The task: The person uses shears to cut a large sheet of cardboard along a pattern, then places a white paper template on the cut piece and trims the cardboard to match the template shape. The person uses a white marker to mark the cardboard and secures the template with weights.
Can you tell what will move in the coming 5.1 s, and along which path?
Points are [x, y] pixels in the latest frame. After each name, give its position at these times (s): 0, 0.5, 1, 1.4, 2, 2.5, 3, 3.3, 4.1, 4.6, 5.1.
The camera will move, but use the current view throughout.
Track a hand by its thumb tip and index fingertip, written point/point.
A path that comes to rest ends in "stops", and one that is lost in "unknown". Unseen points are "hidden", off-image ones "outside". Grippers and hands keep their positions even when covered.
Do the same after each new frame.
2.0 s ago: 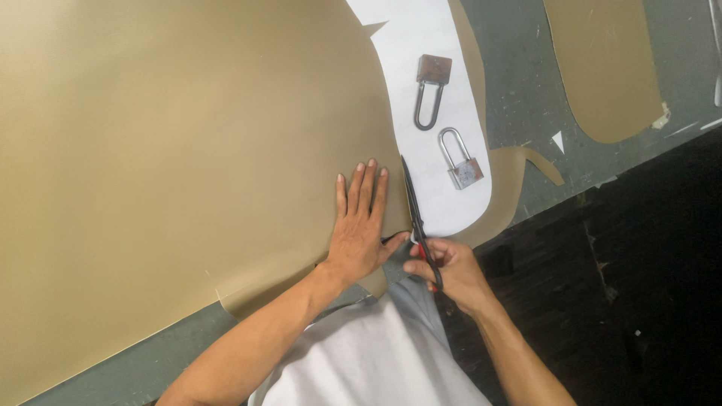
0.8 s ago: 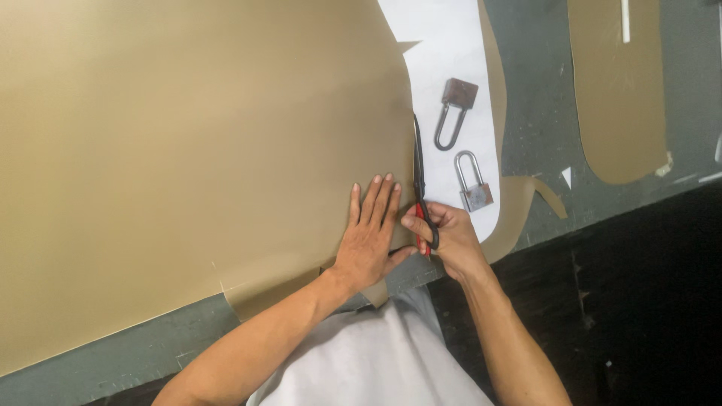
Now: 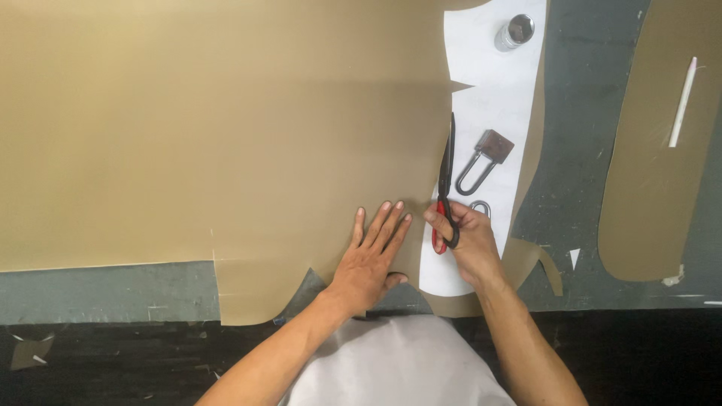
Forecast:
black shears with red and black handles: [444, 187] [457, 169] [469, 155] [467, 142] [461, 114] [451, 91] [447, 85] [469, 85] outside outside outside
large tan sheet with white backing: [220, 141] [220, 141] [220, 141] [220, 141] [220, 141] [220, 141] [208, 112] [189, 26] outside outside outside
left hand: [406, 282]/[408, 217] [406, 281]/[409, 215] [404, 280]/[410, 214] [403, 277]/[407, 211] [402, 275]/[406, 211] [400, 271]/[404, 210] [372, 235]/[394, 200] [231, 59]/[233, 33] outside outside outside
right hand: [426, 213]/[426, 215] [441, 196]/[443, 200] [454, 185]/[458, 188] [453, 173]/[459, 177] [444, 141]/[448, 146] [430, 117]/[438, 128] [430, 105]/[435, 116] [439, 116]/[442, 127] outside outside outside

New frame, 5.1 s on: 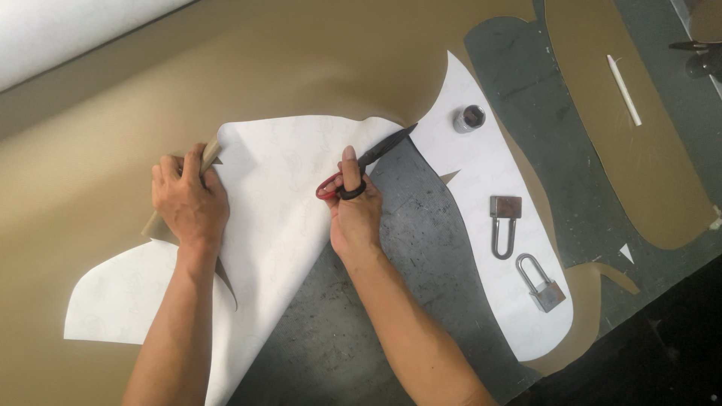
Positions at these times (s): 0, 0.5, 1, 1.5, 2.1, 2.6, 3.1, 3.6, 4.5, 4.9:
black shears with red and black handles: [364, 162] [359, 158] [368, 146] [386, 142] [412, 138] [427, 131] [433, 124] [438, 117] outside outside
large tan sheet with white backing: [231, 166] [225, 162] [223, 159] [220, 156] [222, 157] [220, 159] [214, 164] [214, 167] [258, 230] [373, 301]
left hand: [200, 169]/[203, 149] [195, 164]/[198, 144] [193, 159]/[195, 139] [188, 155]/[189, 135] [192, 156]/[192, 135] [193, 156]/[192, 133] [190, 159]/[188, 139] [190, 162]/[189, 142] [219, 199]/[211, 166] [519, 349]/[540, 330]
right hand: [349, 154]/[338, 168] [344, 146]/[340, 178] [351, 137]/[344, 165] [368, 135]/[364, 159] [397, 138]/[393, 156] [410, 136]/[410, 154] [417, 134]/[420, 148] [422, 132]/[431, 148] outside outside

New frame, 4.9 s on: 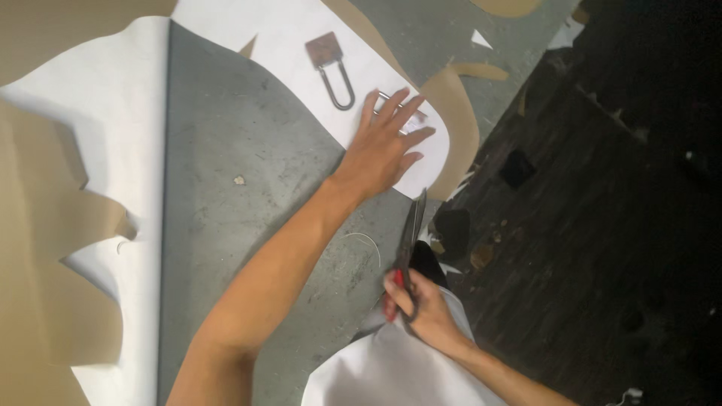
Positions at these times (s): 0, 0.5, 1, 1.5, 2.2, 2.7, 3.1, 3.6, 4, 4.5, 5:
black shears with red and black handles: [406, 255] [382, 233] [379, 234] [382, 229] [381, 227] [390, 232] [398, 231] [407, 223] [420, 218] [428, 215] [439, 204]
left hand: [415, 160]/[428, 131] [420, 183]/[440, 122] [420, 183]/[438, 124] [421, 185]/[440, 126] [421, 184]/[444, 123] [420, 183]/[447, 129] [419, 181]/[446, 126] [416, 176]/[445, 122] [414, 177]/[444, 123] stops
right hand: [387, 287]/[386, 290] [357, 242]/[356, 245] [358, 236]/[353, 247] [359, 231]/[355, 243] [359, 229]/[354, 241] [363, 239]/[360, 247] [371, 242]/[372, 251] [381, 235]/[382, 244] [394, 234]/[397, 243] [403, 234]/[407, 243] [417, 232]/[422, 238]

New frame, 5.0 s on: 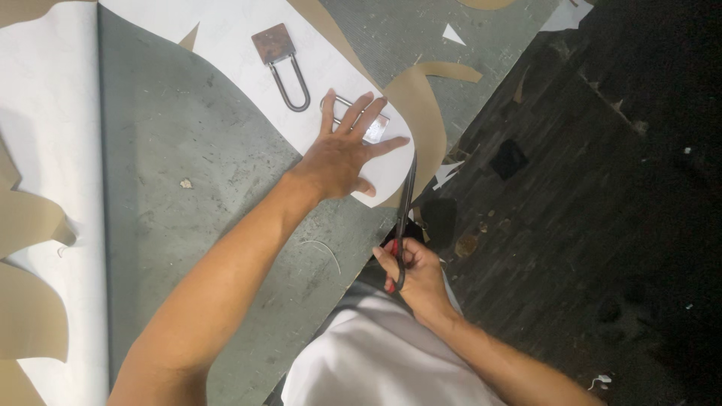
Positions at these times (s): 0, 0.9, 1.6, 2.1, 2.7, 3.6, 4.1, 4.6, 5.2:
black shears with red and black handles: [403, 223] [431, 207] [449, 188] [449, 173] [445, 160] [433, 141] [425, 131] [408, 116] [409, 114]
left hand: [373, 199]/[407, 141] [376, 198]/[401, 119] [377, 193]/[395, 123] [382, 192]/[386, 116] [386, 196]/[370, 113] [390, 192]/[369, 111] stops
right hand: [376, 253]/[383, 258] [417, 246]/[428, 246] [446, 233]/[460, 223] [454, 221]/[468, 209] [455, 208]/[467, 192] [445, 186]/[455, 171] [436, 175]/[447, 160] [417, 157]/[428, 145] [417, 153]/[424, 143]

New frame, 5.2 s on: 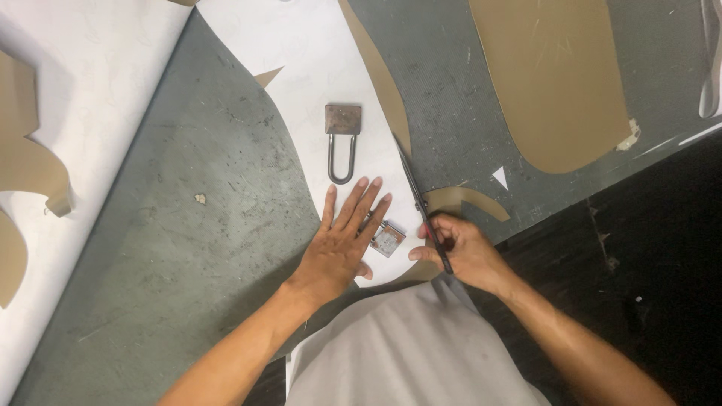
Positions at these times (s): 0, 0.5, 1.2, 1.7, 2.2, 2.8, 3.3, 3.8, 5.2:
black shears with red and black handles: [422, 209] [422, 207] [417, 182] [409, 158] [400, 94] [402, 83] [397, 62] [387, 36] outside
left hand: [372, 277]/[388, 199] [371, 275]/[389, 196] [372, 274]/[390, 193] [368, 262]/[378, 178] outside outside outside outside outside
right hand: [411, 256]/[420, 242] [412, 253]/[420, 240] [401, 231]/[415, 217] [396, 208]/[408, 194] [384, 158]/[399, 142] [385, 147]/[400, 130] [378, 130]/[395, 115] [367, 103]/[387, 88] [339, 47]/[361, 37]

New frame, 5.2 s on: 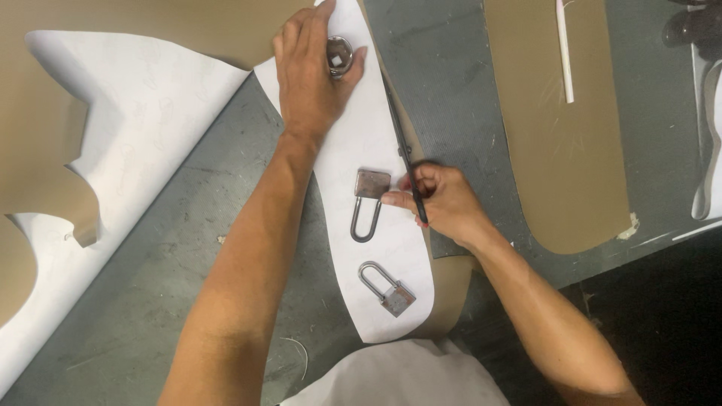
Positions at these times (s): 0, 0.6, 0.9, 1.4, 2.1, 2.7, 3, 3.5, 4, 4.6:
black shears with red and black handles: [405, 155] [400, 133] [397, 125] [396, 110] [397, 88] [394, 60] [395, 55] [392, 21] outside [467, 216]
left hand: [361, 53]/[329, 1] [354, 47]/outside [354, 47]/outside [352, 44]/outside [351, 43]/outside [355, 42]/outside [355, 42]/outside [355, 35]/outside [358, 29]/outside [339, 4]/outside
right hand: [384, 196]/[398, 192] [377, 176]/[394, 174] [377, 171]/[393, 169] [377, 153]/[393, 152] [378, 131]/[397, 127] [382, 110]/[400, 103] [385, 107]/[404, 98] [385, 81]/[405, 71] [387, 56]/[406, 41] [439, 254]/[454, 237]

